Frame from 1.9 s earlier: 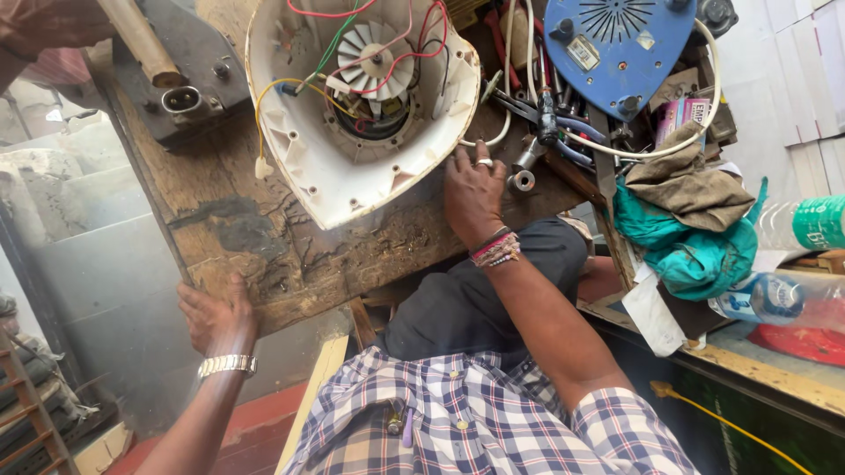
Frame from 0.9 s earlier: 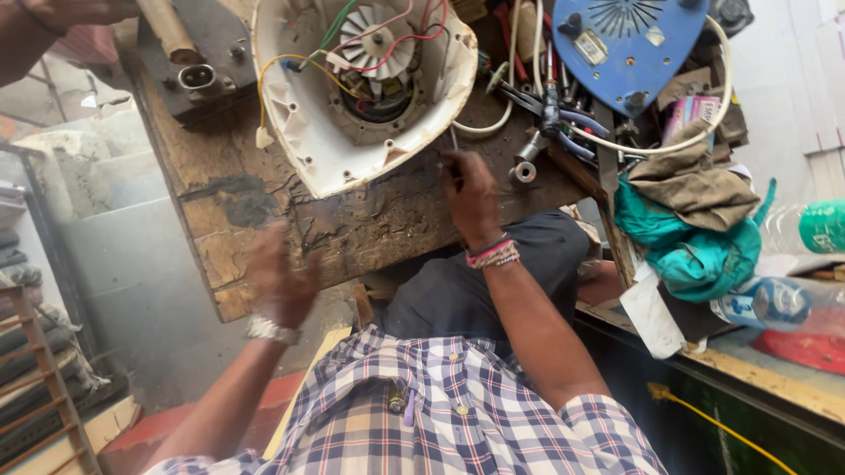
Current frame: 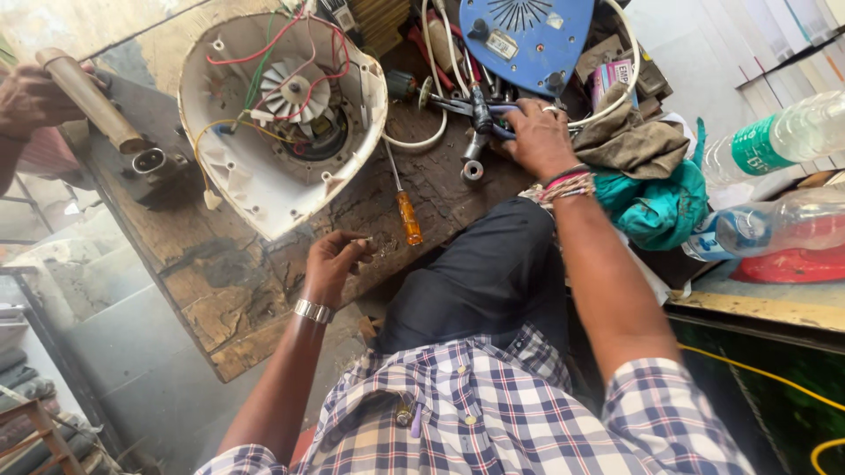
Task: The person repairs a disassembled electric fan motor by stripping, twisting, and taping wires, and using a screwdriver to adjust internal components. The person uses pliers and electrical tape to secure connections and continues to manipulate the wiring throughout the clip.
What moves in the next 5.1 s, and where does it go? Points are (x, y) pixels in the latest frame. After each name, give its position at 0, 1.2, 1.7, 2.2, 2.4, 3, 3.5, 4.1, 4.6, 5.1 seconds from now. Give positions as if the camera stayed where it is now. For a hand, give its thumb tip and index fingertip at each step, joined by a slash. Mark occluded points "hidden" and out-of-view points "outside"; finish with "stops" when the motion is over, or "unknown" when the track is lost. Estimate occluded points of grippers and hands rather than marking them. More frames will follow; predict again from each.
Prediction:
white plastic motor housing with wires: (283, 119) (283, 119) (283, 119) (283, 119) (283, 119) (283, 119) (309, 139) stops
blue-handled needle-nose pliers: (486, 113) (466, 199) (563, 165) (528, 164) (525, 162) (527, 135) (427, 135) (339, 125) (319, 129) (317, 138)
small metal screw: hidden hidden (417, 183) (420, 181) (417, 183) (406, 157) (347, 170) hidden hidden hidden
left hand: (360, 241)/(364, 240) (445, 269)/(449, 261) (401, 186)/(406, 186) (405, 183)/(409, 181) (406, 182)/(410, 180) (311, 241)/(281, 208) (375, 230)/(371, 215) (361, 238)/(357, 224) stops
right hand: (503, 139)/(503, 107) (508, 175)/(496, 175) (710, 167)/(694, 104) (652, 170)/(625, 129) (651, 166)/(630, 122) (656, 148)/(655, 132) (540, 132)/(534, 122) (362, 149)/(354, 145) (346, 153)/(342, 152) (344, 162)/(342, 162)

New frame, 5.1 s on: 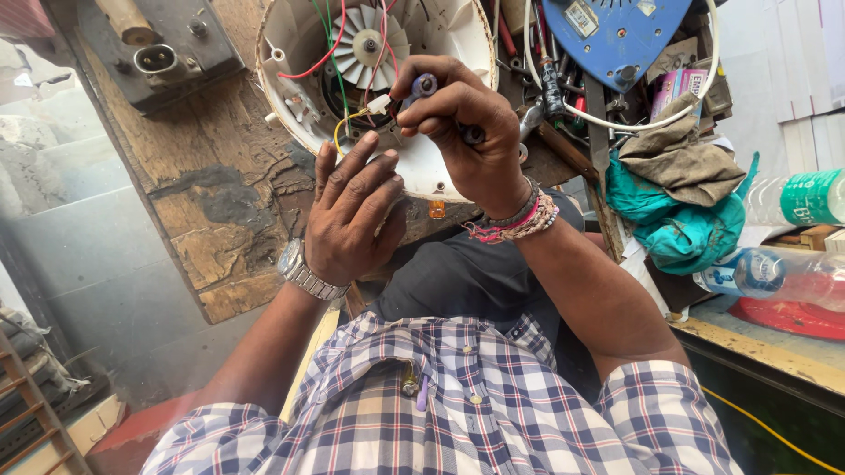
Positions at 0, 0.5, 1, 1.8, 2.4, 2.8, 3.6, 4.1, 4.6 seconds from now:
white plastic motor housing with wires: (376, 79) (379, 77) (383, 80) (390, 102) (405, 115) (409, 115) (386, 93) stops
blue-handled needle-nose pliers: (433, 106) (457, 130) (478, 153) (652, 221) (537, 170) (474, 206) stops
screwdriver with black taped handle: (552, 87) (552, 87) (552, 87) (552, 87) (552, 87) (557, 81) (497, 144) (482, 127) (471, 134)
left hand: (397, 202)/(397, 185) (399, 202)/(397, 183) (403, 204)/(399, 184) (384, 216)/(359, 201) (405, 240)/(380, 225) (401, 238)/(380, 219) (401, 217)/(364, 194) stops
right hand: (412, 118)/(408, 117) (404, 139)/(402, 136) (403, 145)/(398, 142) (527, 176)/(550, 170) (452, 231)/(446, 203) (537, 98)/(561, 68) (462, 141)/(510, 73) (451, 136)/(492, 73) (434, 147)/(460, 83)

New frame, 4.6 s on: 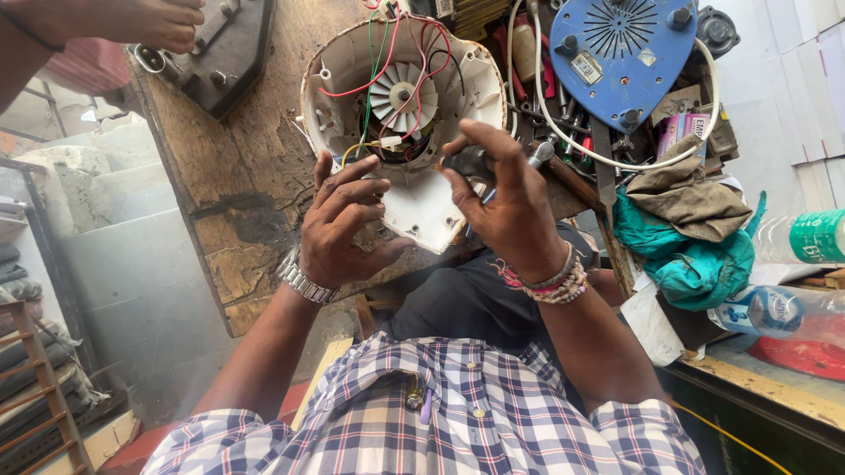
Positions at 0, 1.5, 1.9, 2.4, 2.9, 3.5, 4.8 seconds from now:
screwdriver with black taped handle: (470, 164) (426, 159) (430, 156) (434, 152) (435, 148) (443, 137) (427, 155)
folded orange banknote: hidden hidden hidden hidden hidden (209, 158) (231, 167)
left hand: (413, 243)/(378, 220) (415, 241)/(379, 218) (413, 238)/(377, 218) (411, 235)/(379, 217) (413, 238)/(378, 215) (409, 233)/(375, 208) (217, 161)/(217, 152)
right hand: (446, 178)/(468, 123) (415, 178)/(391, 127) (405, 179)/(393, 126) (399, 170)/(391, 92) (409, 169)/(406, 111) (398, 165)/(404, 103) (401, 170)/(399, 106)

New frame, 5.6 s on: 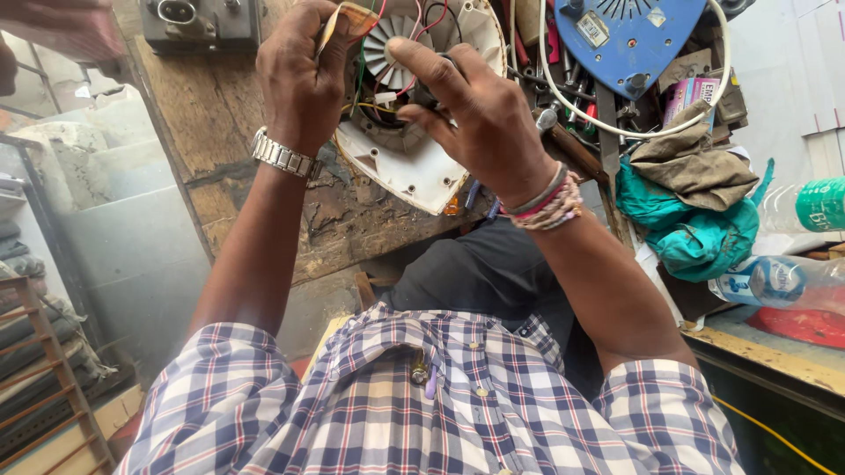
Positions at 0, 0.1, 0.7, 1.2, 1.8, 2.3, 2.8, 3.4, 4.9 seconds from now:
screwdriver with black taped handle: (425, 90) (426, 91) (433, 82) (425, 97) (434, 83) hidden hidden (496, 91) (454, 109)
right hand: (409, 115)/(395, 47) (410, 112)/(397, 44) (405, 129)/(389, 53) (411, 128)/(401, 58) (405, 127)/(404, 70) (397, 128)/(378, 73) (395, 120)/(405, 52) (464, 107)/(502, 49) (436, 135)/(427, 91)

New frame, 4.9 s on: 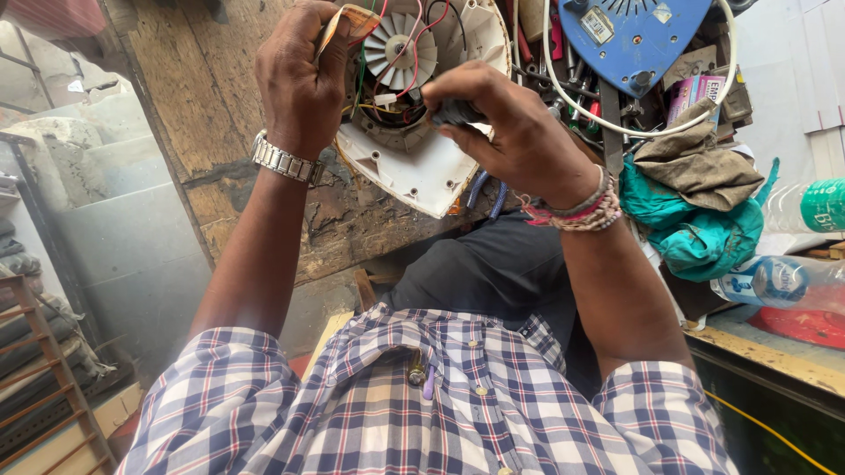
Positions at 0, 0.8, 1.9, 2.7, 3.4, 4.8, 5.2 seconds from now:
screwdriver with black taped handle: (457, 111) (432, 88) (427, 87) hidden hidden hidden hidden
right hand: (437, 136)/(429, 92) (406, 111)/(399, 54) (392, 131)/(386, 60) (401, 125)/(413, 114) (411, 110)/(433, 93) (407, 106)/(422, 82) (402, 111)/(405, 71)

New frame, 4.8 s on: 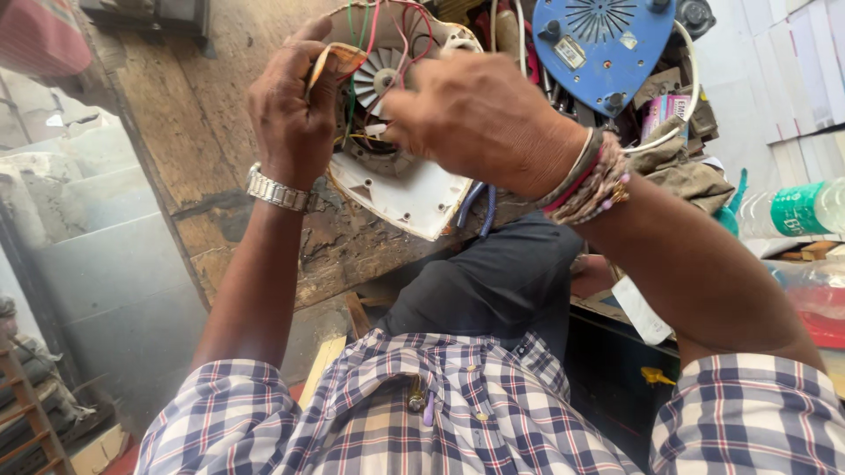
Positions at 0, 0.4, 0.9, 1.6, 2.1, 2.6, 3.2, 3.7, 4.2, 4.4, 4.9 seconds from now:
screwdriver with black taped handle: hidden hidden hidden hidden hidden hidden (522, 154) (543, 138) (588, 161) (615, 174) (615, 174)
folded orange banknote: (337, 61) (337, 61) (339, 61) (336, 62) (336, 59) (333, 69) (314, 64) (315, 63) (283, 81) (305, 156) (499, 265)
left hand: (334, 57)/(330, 52) (334, 57)/(330, 52) (336, 56)/(332, 51) (337, 58)/(333, 53) (338, 55)/(335, 45) (329, 65)/(328, 60) (310, 58)/(312, 57) (324, 55)/(315, 49) (301, 62)/(297, 47) (335, 146)/(336, 131) (393, 363)/(431, 311)
right hand: (398, 134)/(412, 111) (394, 139)/(396, 102) (407, 134)/(415, 105) (418, 127)/(403, 106) (401, 120)/(396, 97) (406, 162)/(434, 137) (518, 169)/(525, 146) (536, 151)/(551, 130) (524, 402)/(742, 351) (446, 322)/(508, 295) (484, 281)/(483, 253)

